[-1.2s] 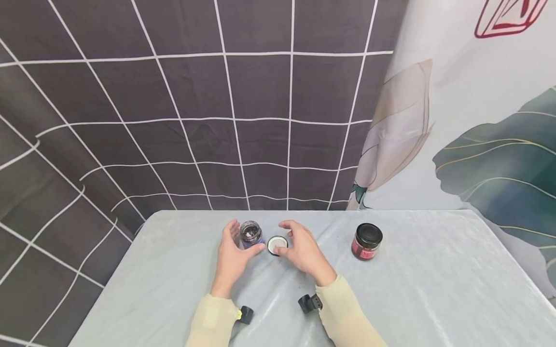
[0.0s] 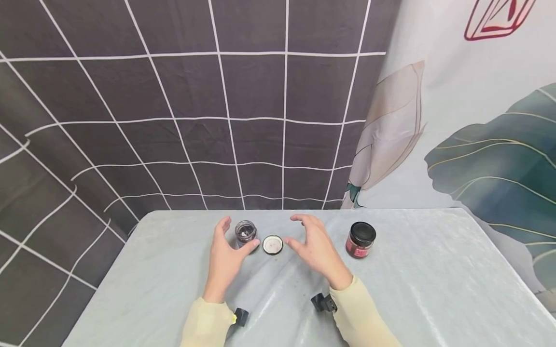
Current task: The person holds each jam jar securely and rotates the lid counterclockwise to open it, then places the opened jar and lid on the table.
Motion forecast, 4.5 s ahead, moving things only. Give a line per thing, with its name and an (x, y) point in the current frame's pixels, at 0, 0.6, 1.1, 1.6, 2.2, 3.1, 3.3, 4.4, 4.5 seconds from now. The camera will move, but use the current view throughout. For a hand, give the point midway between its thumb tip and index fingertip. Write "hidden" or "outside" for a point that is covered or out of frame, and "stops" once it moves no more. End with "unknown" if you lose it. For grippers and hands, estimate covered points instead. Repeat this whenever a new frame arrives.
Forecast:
left hand: (244, 229) (245, 226) (252, 222) (260, 222) (275, 223) (296, 228) (303, 228) (332, 236) (335, 237)
right hand: (292, 230) (303, 227) (313, 226) (321, 225) (333, 224) (347, 221) (349, 221) (357, 222) (357, 223)

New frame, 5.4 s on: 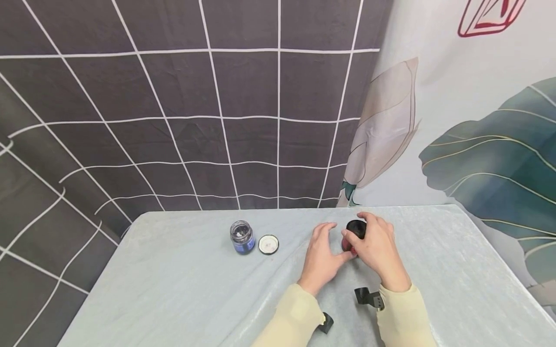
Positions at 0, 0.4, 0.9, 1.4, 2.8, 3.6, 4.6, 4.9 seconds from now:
red-labeled glass jam jar: (352, 240) (352, 240) (352, 240) (351, 239) (349, 237) (340, 235) (333, 234) (332, 234)
black jar lid: (356, 228) (356, 228) (356, 228) (355, 228) (353, 227) (346, 225) (341, 223) (341, 223)
left hand: (350, 238) (354, 235) (356, 235) (357, 235) (357, 236) (347, 232) (339, 232) (339, 231)
right hand: (358, 224) (358, 225) (358, 225) (357, 226) (354, 224) (346, 219) (339, 216) (340, 217)

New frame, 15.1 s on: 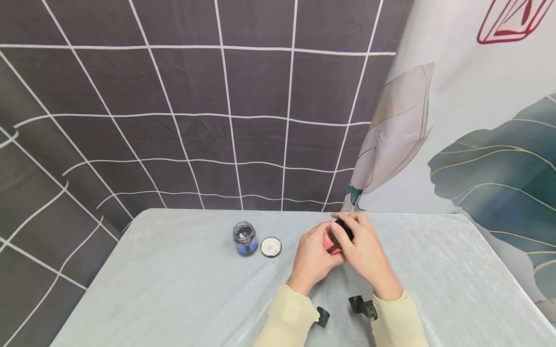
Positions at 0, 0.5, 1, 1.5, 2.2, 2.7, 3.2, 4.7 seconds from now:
black jar lid: (344, 229) (344, 229) (343, 228) (343, 228) (344, 228) (344, 227) (346, 225) (356, 219)
left hand: (347, 240) (346, 241) (345, 239) (344, 240) (344, 239) (343, 239) (342, 237) (335, 235)
right hand: (337, 221) (337, 219) (336, 220) (336, 220) (337, 220) (338, 219) (340, 217) (352, 211)

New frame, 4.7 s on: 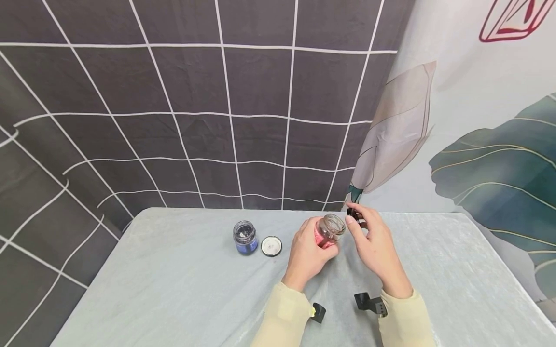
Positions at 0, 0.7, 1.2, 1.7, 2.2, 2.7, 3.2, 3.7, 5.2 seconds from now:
red-labeled glass jam jar: (328, 231) (325, 230) (323, 230) (320, 230) (318, 230) (315, 231) (314, 231) (313, 233) (311, 237)
black jar lid: (357, 218) (358, 218) (356, 221) (351, 224) (347, 226) (343, 230) (340, 233) (337, 238) (330, 244)
left hand: (335, 234) (332, 232) (330, 231) (328, 232) (327, 232) (325, 233) (324, 233) (324, 234) (321, 239)
right hand: (352, 210) (354, 212) (352, 214) (349, 219) (347, 223) (343, 228) (341, 234) (339, 239) (333, 247)

